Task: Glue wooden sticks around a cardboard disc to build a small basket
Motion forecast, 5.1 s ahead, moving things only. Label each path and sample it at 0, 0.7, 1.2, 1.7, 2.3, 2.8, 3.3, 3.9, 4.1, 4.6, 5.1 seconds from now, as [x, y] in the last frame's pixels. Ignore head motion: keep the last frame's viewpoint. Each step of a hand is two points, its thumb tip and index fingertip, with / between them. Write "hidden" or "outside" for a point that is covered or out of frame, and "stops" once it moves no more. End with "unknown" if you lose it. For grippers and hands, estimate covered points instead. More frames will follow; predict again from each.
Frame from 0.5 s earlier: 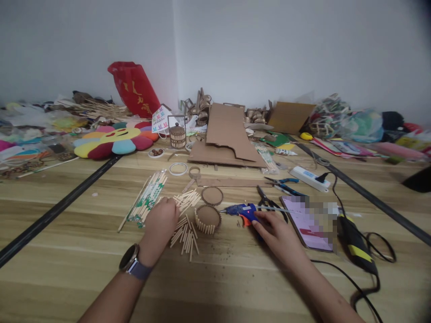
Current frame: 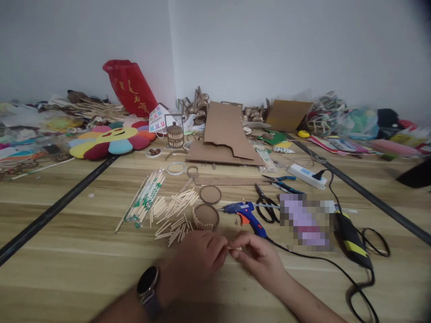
blue hot glue gun: [245, 212] [245, 212] [245, 212] [245, 212] [245, 212] [245, 212] [240, 209] [258, 195] [258, 202] [261, 219] [248, 232]
short wooden stick: [232, 249] [219, 229] [215, 228] hidden hidden hidden hidden hidden hidden hidden hidden
left hand: [228, 247]/[223, 254] [206, 232]/[205, 198] [207, 231]/[205, 198] [207, 231]/[206, 197] [206, 232]/[206, 198] [206, 233]/[207, 199] [204, 231]/[205, 197] [205, 230]/[204, 196] stops
right hand: [230, 252]/[228, 251] [222, 226]/[214, 228] [216, 225]/[208, 225] [216, 227]/[209, 228] [216, 227]/[209, 229] [217, 227]/[210, 229] [240, 212]/[241, 216] [259, 213]/[260, 205] [253, 219]/[251, 218] [244, 225]/[244, 225] [237, 238]/[235, 236]

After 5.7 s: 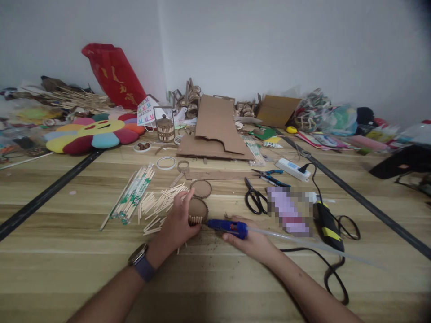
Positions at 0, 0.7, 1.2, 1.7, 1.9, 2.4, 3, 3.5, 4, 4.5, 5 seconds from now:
blue hot glue gun: [233, 228] [232, 227] [232, 227] [234, 222] [240, 208] [237, 201] stops
left hand: [195, 220]/[194, 188] [195, 221]/[195, 189] [194, 221]/[195, 189] [195, 221]/[195, 190] [198, 224]/[194, 191] [162, 203]/[162, 209] [159, 211]/[160, 216] [195, 220]/[198, 225] [198, 222]/[195, 196] [196, 223]/[197, 192] [194, 228]/[198, 195]
right hand: [222, 233]/[227, 235] [221, 233]/[227, 234] [221, 232]/[226, 234] [223, 227]/[226, 227] [231, 213]/[231, 216] [239, 208]/[239, 202] [242, 207]/[239, 202] [212, 229]/[206, 220] [213, 214]/[211, 218] [212, 219]/[208, 222] [212, 223]/[208, 227]

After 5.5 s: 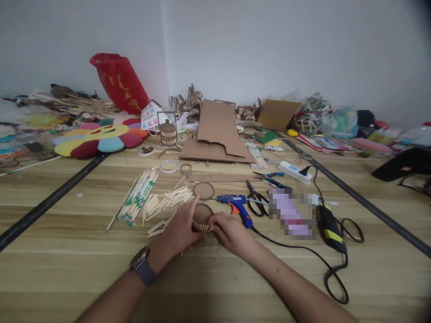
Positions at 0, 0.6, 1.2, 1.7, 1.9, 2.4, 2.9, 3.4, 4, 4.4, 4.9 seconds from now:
blue hot glue gun: [238, 204] [238, 204] [238, 204] [238, 204] [238, 204] [233, 200] [238, 200] [245, 193] [240, 220] [235, 227] [234, 228]
left hand: [200, 233]/[200, 196] [201, 233]/[201, 196] [202, 233]/[202, 197] [201, 233]/[202, 197] [200, 232]/[202, 197] [198, 229]/[201, 197] [203, 225]/[201, 194] [200, 224]/[198, 193] stops
right hand: [213, 226]/[209, 229] [212, 226]/[207, 228] [211, 225]/[208, 229] [211, 225]/[209, 229] [211, 226]/[208, 228] [233, 206]/[234, 211] [241, 211]/[243, 209] [240, 206]/[241, 209] [228, 230]/[223, 223] [226, 235]/[225, 233] [225, 236]/[226, 233]

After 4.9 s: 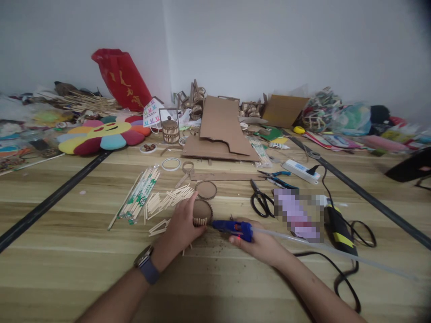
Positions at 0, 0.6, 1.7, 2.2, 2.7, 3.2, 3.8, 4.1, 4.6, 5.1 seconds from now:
blue hot glue gun: [237, 229] [237, 229] [236, 229] [244, 214] [240, 205] stops
short wooden stick: hidden hidden hidden hidden hidden hidden [207, 213] [211, 216] [209, 224] hidden
left hand: [200, 224]/[199, 193] [200, 224]/[198, 193] [200, 223]/[199, 193] [203, 227]/[198, 194] [165, 215]/[164, 222] [158, 222]/[161, 227] [207, 218]/[198, 221] [207, 218]/[199, 218] [200, 230]/[198, 191] [197, 227]/[198, 192]
right hand: [228, 237]/[228, 233] [228, 236]/[228, 232] [227, 236]/[228, 232] [233, 218]/[233, 221] [241, 213]/[240, 205] [243, 213]/[239, 207] [213, 226]/[206, 219] [207, 218]/[209, 221] [211, 223]/[209, 228] [209, 223]/[208, 227]

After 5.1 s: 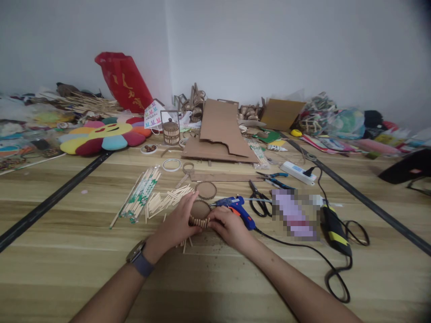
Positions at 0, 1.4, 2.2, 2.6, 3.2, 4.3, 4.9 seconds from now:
blue hot glue gun: [236, 205] [236, 205] [236, 205] [244, 195] [247, 214] [237, 223] [236, 225]
right hand: [209, 222]/[208, 226] [208, 222]/[206, 226] [241, 215]/[240, 213] [244, 209]/[245, 205] [235, 223]/[232, 219] [229, 231]/[221, 224] [228, 232]/[221, 225]

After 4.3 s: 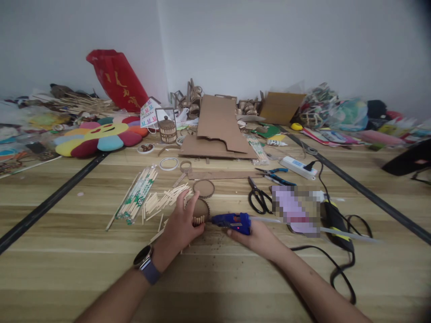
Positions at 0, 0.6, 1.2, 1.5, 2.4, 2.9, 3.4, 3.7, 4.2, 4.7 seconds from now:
blue hot glue gun: [235, 222] [234, 223] [234, 223] [234, 223] [236, 201] stops
left hand: [199, 221]/[198, 193] [198, 221]/[199, 193] [198, 221]/[198, 193] [198, 221]/[198, 193] [167, 196]/[173, 192] [167, 200]/[171, 202] [166, 196]/[169, 200] [188, 204]/[193, 202] [197, 214]/[199, 208] [199, 225]/[194, 190]
right hand: [227, 230]/[220, 223] [226, 230]/[219, 224] [225, 230]/[220, 223] [226, 230]/[220, 223] [239, 209]/[238, 200] [239, 210]/[237, 204] [242, 208]/[238, 207] [228, 218]/[222, 215] [212, 212]/[210, 216] [210, 218]/[204, 223]

